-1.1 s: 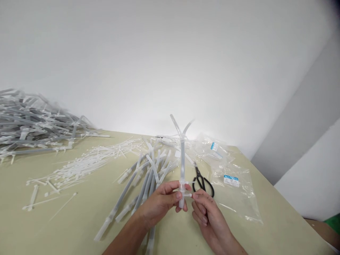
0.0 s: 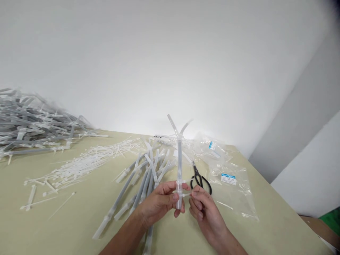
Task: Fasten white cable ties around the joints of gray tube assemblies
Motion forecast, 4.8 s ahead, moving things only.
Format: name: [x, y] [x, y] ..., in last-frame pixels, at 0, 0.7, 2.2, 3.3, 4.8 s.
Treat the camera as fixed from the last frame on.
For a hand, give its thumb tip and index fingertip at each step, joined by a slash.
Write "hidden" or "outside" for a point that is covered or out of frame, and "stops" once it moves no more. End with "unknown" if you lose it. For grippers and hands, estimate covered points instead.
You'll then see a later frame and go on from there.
Y-shaped gray tube assembly with white cable ties: [180, 157] [187, 161] [192, 165] [187, 177] [182, 161]
left hand: [180, 196]/[189, 188] [187, 200]/[194, 195] [188, 199]/[194, 195] [181, 186]/[185, 196] [182, 187]/[184, 187]
right hand: [193, 192]/[197, 201] [191, 192]/[190, 191] [190, 190]/[189, 195] [186, 192]/[186, 198] [184, 195]/[183, 202]

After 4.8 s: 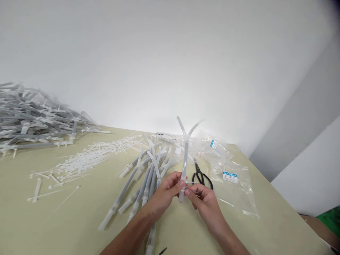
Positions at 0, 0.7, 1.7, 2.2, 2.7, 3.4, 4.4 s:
Y-shaped gray tube assembly with white cable ties: [185, 157] [184, 156] [199, 172] [199, 173] [200, 174] [187, 184] [176, 190]
left hand: [185, 182]/[187, 183] [187, 188]/[188, 179] [197, 206]/[197, 210] [194, 205]/[195, 212] [197, 201]/[199, 211] [176, 174]/[177, 173] [172, 172]/[177, 171]
right hand: [187, 190]/[186, 197] [188, 188]/[185, 191] [196, 184]/[191, 176] [195, 183]/[192, 176] [197, 183]/[195, 173] [180, 196]/[181, 193] [171, 209]/[173, 204]

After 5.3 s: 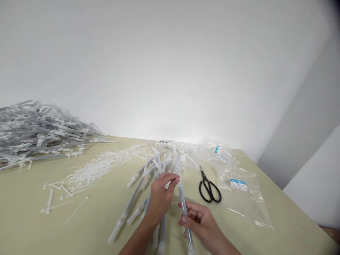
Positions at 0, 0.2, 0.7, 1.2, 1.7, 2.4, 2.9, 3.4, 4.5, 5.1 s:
Y-shaped gray tube assembly with white cable ties: [182, 198] [184, 195] [192, 192] [199, 185] [207, 179] [206, 183] [208, 177] [212, 180] [221, 188] [223, 189]
left hand: [177, 180]/[181, 179] [178, 179]/[178, 173] [190, 189]/[190, 184] [195, 197]/[197, 198] [204, 215]/[202, 206] [203, 209]/[205, 216] [202, 201]/[199, 201] [197, 198]/[199, 197] stops
right hand: [182, 220]/[177, 209] [184, 215]/[179, 203] [189, 203]/[187, 191] [197, 191]/[194, 182] [205, 186]/[204, 177] [205, 187]/[201, 182] [210, 188]/[207, 173] [212, 190]/[211, 175] [208, 190]/[214, 188] [208, 191]/[215, 188]

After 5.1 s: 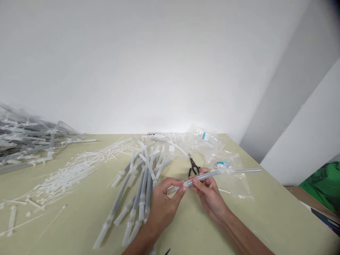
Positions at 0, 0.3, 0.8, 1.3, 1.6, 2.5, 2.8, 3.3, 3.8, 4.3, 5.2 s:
Y-shaped gray tube assembly with white cable ties: [209, 175] [208, 178] [211, 180] [210, 177] [214, 180] [212, 184] [212, 187] [213, 186] [217, 182] [215, 183] [206, 173]
left hand: [184, 189]/[184, 186] [181, 187]/[181, 176] [184, 185]/[183, 182] [183, 186]/[182, 174] [182, 187]/[184, 180] [189, 194]/[191, 191] [193, 196]/[195, 193] [195, 198]/[200, 193] [207, 214]/[202, 194] [197, 199]/[197, 199] [199, 197]/[197, 198]
right hand: [195, 179]/[202, 175] [192, 182]/[199, 176] [197, 186]/[201, 176] [195, 182]/[197, 174] [195, 186]/[199, 179] [212, 167]/[216, 183] [214, 168]/[218, 187] [213, 171]/[218, 188] [215, 168]/[218, 182] [213, 169]/[218, 184] [209, 168]/[206, 160]

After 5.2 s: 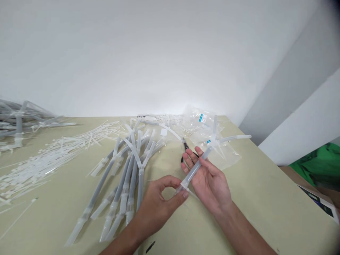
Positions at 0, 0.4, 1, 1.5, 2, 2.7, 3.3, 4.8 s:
Y-shaped gray tube assembly with white cable ties: [199, 164] [194, 164] [183, 158] [164, 144] [174, 150] [172, 147] [181, 160] [184, 175]
left hand: [187, 193]/[185, 192] [184, 187]/[192, 196] [179, 185]/[184, 190] [165, 176]/[175, 169] [171, 187]/[183, 175] [171, 186]/[181, 181] [179, 195]/[180, 209] [182, 217]/[197, 204]
right hand: [202, 158]/[199, 148] [193, 161]/[189, 148] [191, 160]/[180, 155] [174, 191]/[175, 176] [180, 187]/[177, 183] [178, 180]/[175, 178] [186, 165]/[184, 152] [180, 164]/[181, 175]

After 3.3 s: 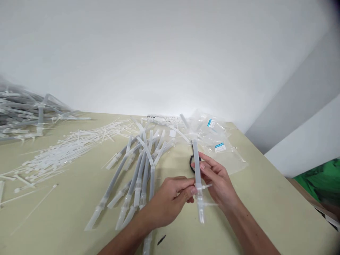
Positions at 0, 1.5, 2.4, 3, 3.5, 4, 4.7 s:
Y-shaped gray tube assembly with white cable ties: [197, 159] [198, 174] [199, 175] [200, 172] [209, 169] [213, 171] [205, 165]
left hand: [196, 190]/[197, 203] [196, 212]/[212, 200] [198, 213]/[214, 203] [198, 211]/[211, 204] [209, 209]/[203, 206] [210, 204]/[205, 203] [200, 185]/[197, 190]
right hand: [201, 164]/[197, 153] [194, 163]/[194, 174] [192, 166]/[195, 178] [195, 164]/[196, 175] [201, 165]/[205, 170] [211, 162]/[212, 173] [209, 162]/[196, 154]

